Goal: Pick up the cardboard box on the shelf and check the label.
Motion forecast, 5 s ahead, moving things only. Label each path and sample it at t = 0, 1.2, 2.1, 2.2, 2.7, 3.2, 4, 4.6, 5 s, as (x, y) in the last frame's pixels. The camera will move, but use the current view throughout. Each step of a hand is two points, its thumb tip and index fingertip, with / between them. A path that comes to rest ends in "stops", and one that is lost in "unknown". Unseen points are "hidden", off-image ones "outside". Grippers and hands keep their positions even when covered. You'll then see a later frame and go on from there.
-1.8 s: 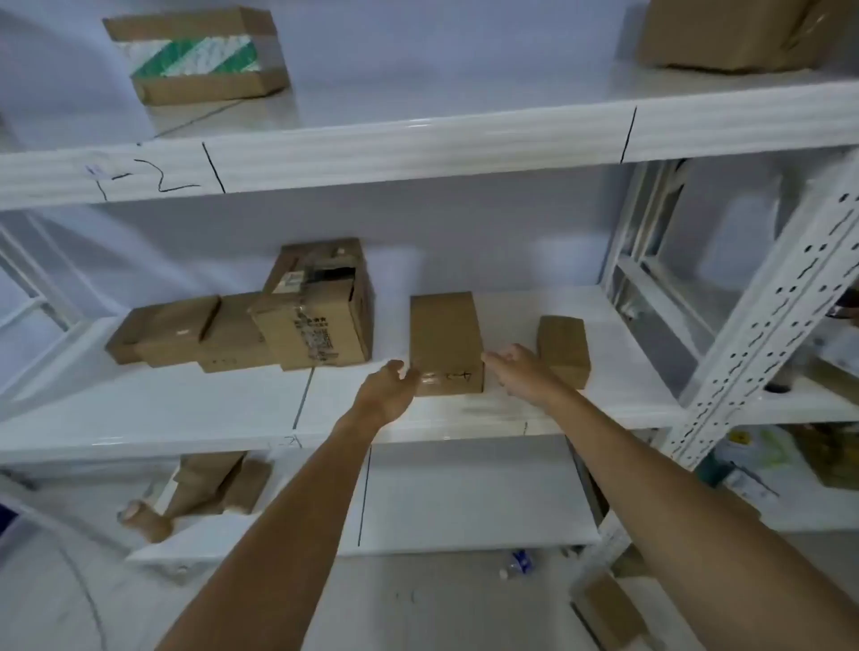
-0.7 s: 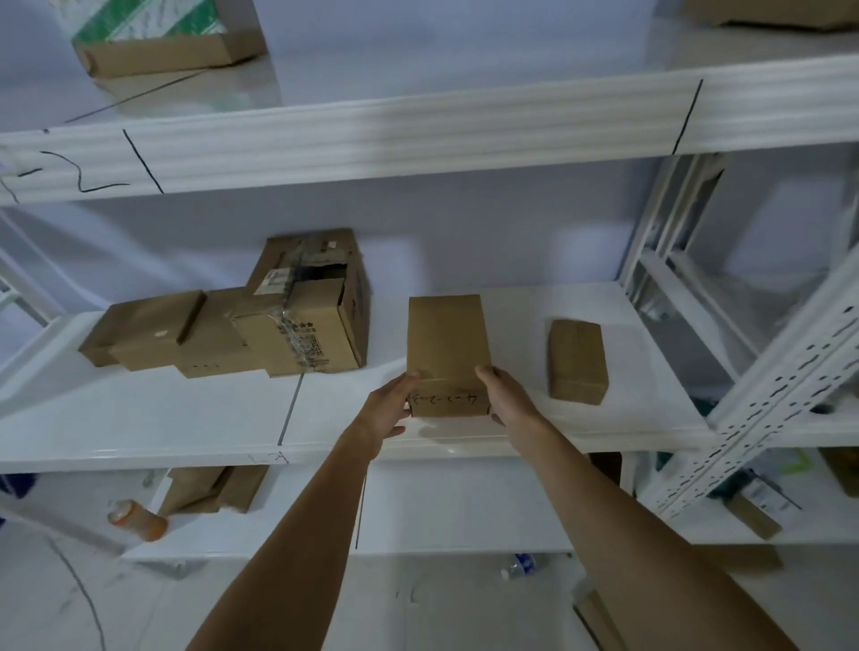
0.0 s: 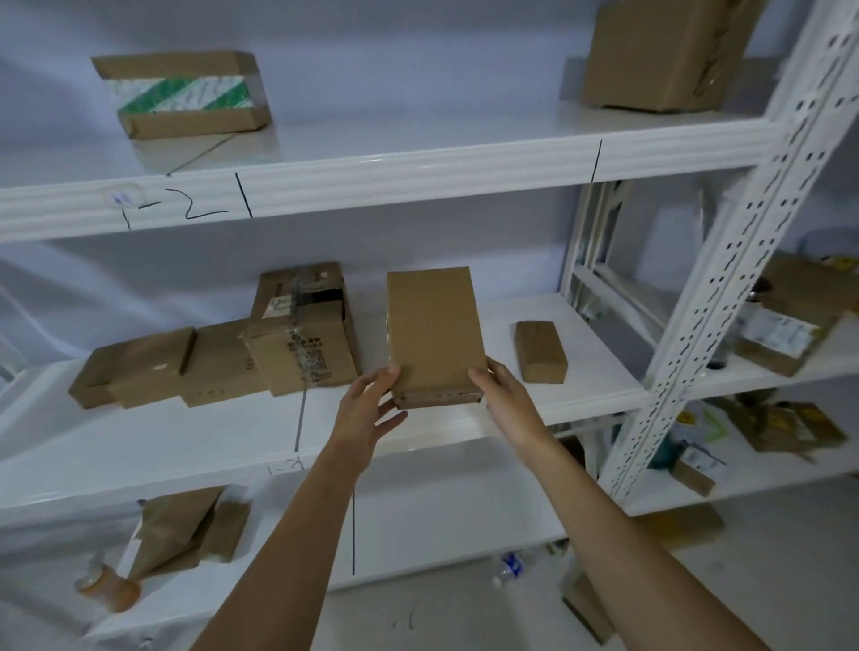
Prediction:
medium cardboard box with shipping label: (435, 336) (454, 304) (487, 315) (478, 320) (452, 314) (488, 304) (461, 309) (471, 317) (492, 316)
left hand: (396, 371)/(395, 374) (430, 351)/(393, 347) (443, 349)/(413, 347) (447, 359)/(435, 362) (473, 359)/(393, 336) (464, 341)/(405, 334) (423, 360)/(418, 364) (436, 379)/(425, 368) (489, 374)/(427, 356)
right hand: (471, 369)/(467, 356) (499, 362)/(500, 322) (511, 325)/(493, 329) (505, 330)/(487, 334) (478, 332)/(483, 325) (501, 330)/(510, 322) (499, 346)/(486, 337) (510, 364)/(494, 345) (527, 353)/(499, 350)

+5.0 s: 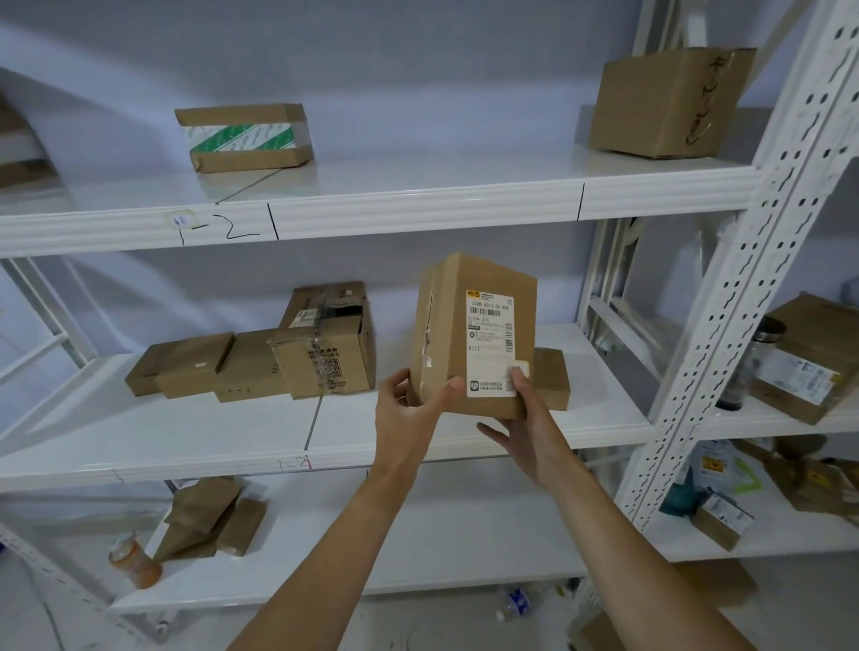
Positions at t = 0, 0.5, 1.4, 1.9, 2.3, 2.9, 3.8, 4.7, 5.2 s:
medium cardboard box with shipping label: (474, 334) (459, 334) (465, 333) (460, 327) (457, 325) (460, 329) (454, 321) (392, 321) (233, 349)
left hand: (461, 385)/(418, 368) (416, 379)/(426, 381) (429, 382)/(434, 377) (416, 382)/(413, 372) (408, 388)/(397, 373) (404, 391)/(401, 377) (412, 368)/(424, 368) (344, 372)/(361, 376) (165, 405)/(199, 408)
right hand: (504, 371)/(486, 368) (489, 372)/(493, 351) (514, 363)/(502, 342) (524, 364)/(509, 346) (527, 368)/(510, 348) (525, 379)/(511, 356) (509, 356)/(491, 335) (452, 356)/(436, 333) (287, 395)/(282, 363)

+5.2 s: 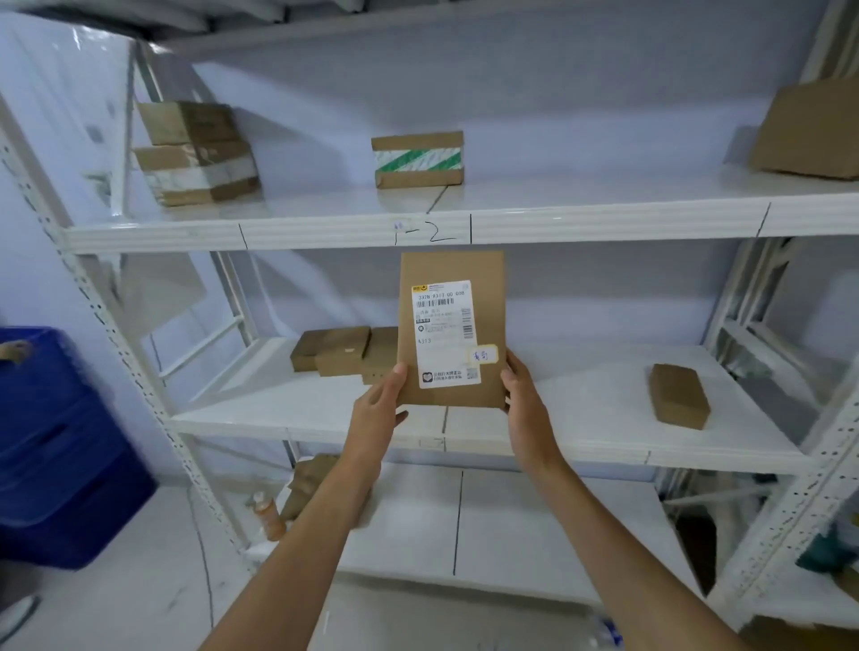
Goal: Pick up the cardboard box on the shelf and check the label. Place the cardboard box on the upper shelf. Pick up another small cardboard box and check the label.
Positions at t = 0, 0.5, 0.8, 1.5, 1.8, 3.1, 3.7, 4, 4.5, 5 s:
medium cardboard box with shipping label: (452, 329) (418, 318) (426, 316) (428, 196) (418, 131) (425, 177) stops
left hand: (403, 367)/(416, 375) (349, 360)/(364, 363) (363, 360)/(375, 363) (364, 238)/(382, 254) (345, 158)/(356, 176) (364, 165)/(370, 165) (557, 291)/(566, 296) (616, 329)/(627, 335) (627, 369)/(631, 372) (639, 388)/(637, 385)
right hand: (503, 368)/(487, 344) (447, 362)/(425, 348) (465, 360)/(442, 343) (482, 231)/(464, 222) (455, 152)/(445, 154) (458, 149)/(458, 175) (634, 277)/(634, 305) (681, 335)/(681, 351) (668, 395)/(682, 381) (679, 408)/(692, 396)

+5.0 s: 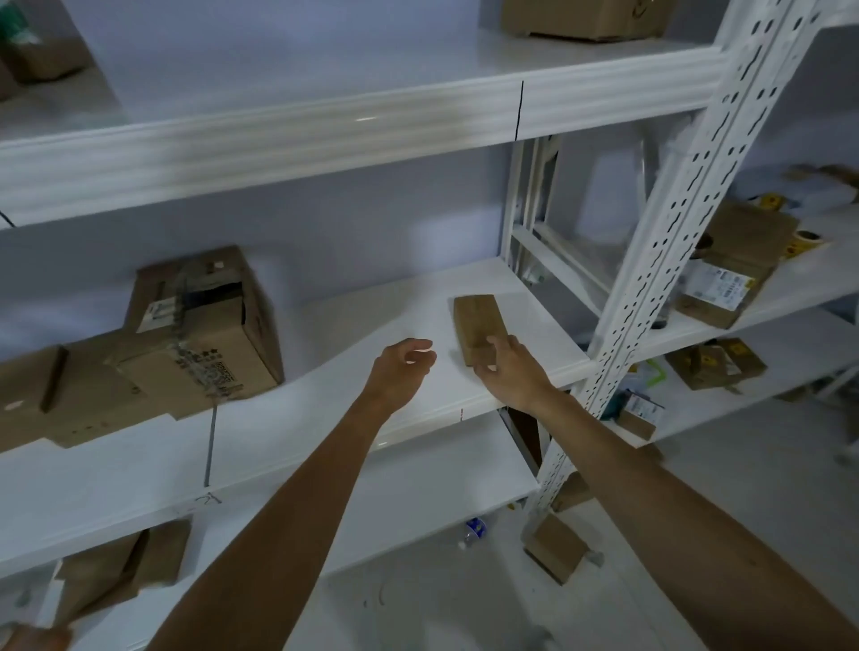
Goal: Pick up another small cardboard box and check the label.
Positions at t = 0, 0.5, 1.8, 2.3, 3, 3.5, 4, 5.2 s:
small cardboard box with shipping label: (481, 330) (484, 328) (456, 311) (445, 321) (448, 320) (443, 325) (440, 317) (420, 305)
left hand: (431, 355)/(431, 348) (491, 344)/(463, 341) (457, 323)/(452, 325) (433, 341)/(427, 333) (456, 349)/(458, 349) (427, 345)/(426, 335) (443, 356)/(426, 330) (412, 358)/(421, 345)
right hand: (476, 364)/(489, 340) (496, 356)/(509, 337) (485, 338)/(481, 323) (453, 352)/(468, 331) (482, 335)/(454, 339) (464, 346)/(478, 328) (467, 334)/(467, 317) (455, 344)/(459, 322)

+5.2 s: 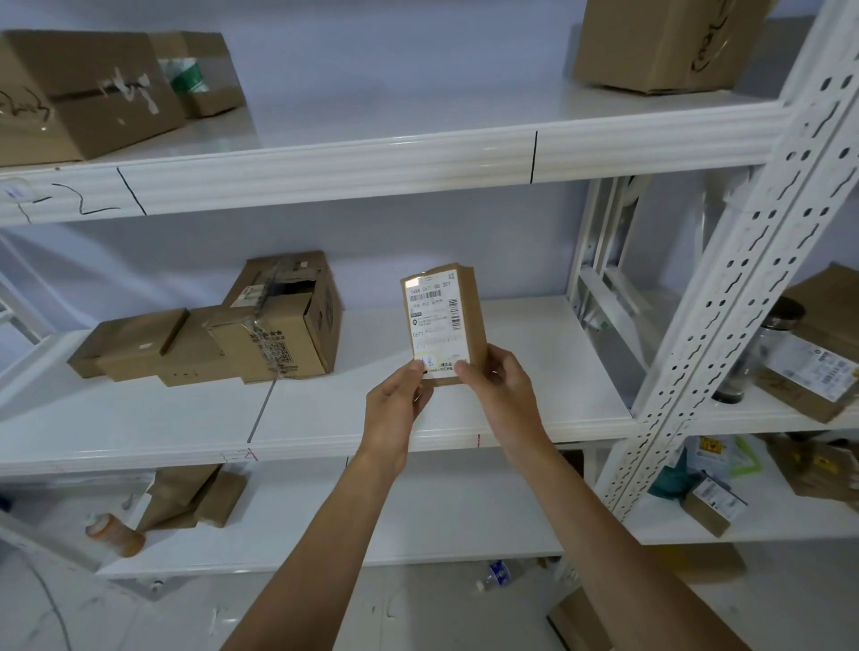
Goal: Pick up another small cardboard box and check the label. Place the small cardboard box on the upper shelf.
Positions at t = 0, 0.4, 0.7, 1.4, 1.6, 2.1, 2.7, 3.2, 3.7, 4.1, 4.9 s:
small cardboard box with shipping label: (444, 323) (444, 331) (447, 332) (446, 323) (451, 310) (452, 297) (450, 295) (430, 288) (378, 284) (288, 301) outside
left hand: (419, 368)/(432, 359) (416, 375)/(432, 366) (421, 366)/(425, 352) (416, 356)/(425, 350) (418, 351)/(424, 341) (408, 342)/(419, 324) (408, 345)/(414, 322) (401, 324)/(409, 311) (349, 317)/(363, 306) (259, 340)/(283, 323) outside
right hand: (457, 363)/(471, 344) (449, 374)/(472, 356) (463, 371)/(464, 363) (472, 362)/(466, 341) (480, 348)/(471, 331) (487, 343)/(478, 317) (486, 342)/(476, 315) (453, 326)/(450, 304) (396, 321)/(409, 294) (309, 341)/(328, 307) (7, 399)/(16, 340)

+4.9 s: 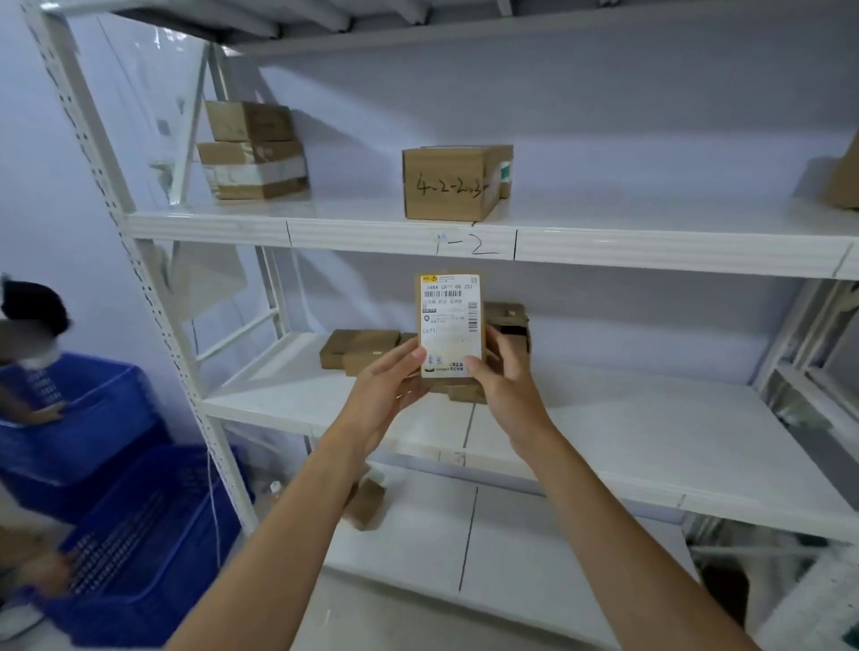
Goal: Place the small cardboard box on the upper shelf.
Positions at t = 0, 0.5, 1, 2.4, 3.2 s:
small cardboard box with shipping label: (451, 329) (324, 306) (293, 295) (269, 249) (244, 176)
left hand: (423, 353)/(426, 341) (296, 328)/(311, 325) (267, 315)/(282, 311) (237, 266)/(255, 254) (226, 170)/(248, 195)
right hand: (468, 359)/(475, 325) (331, 330)/(345, 307) (304, 315)/(314, 295) (277, 272)/(291, 252) (245, 178)/(263, 172)

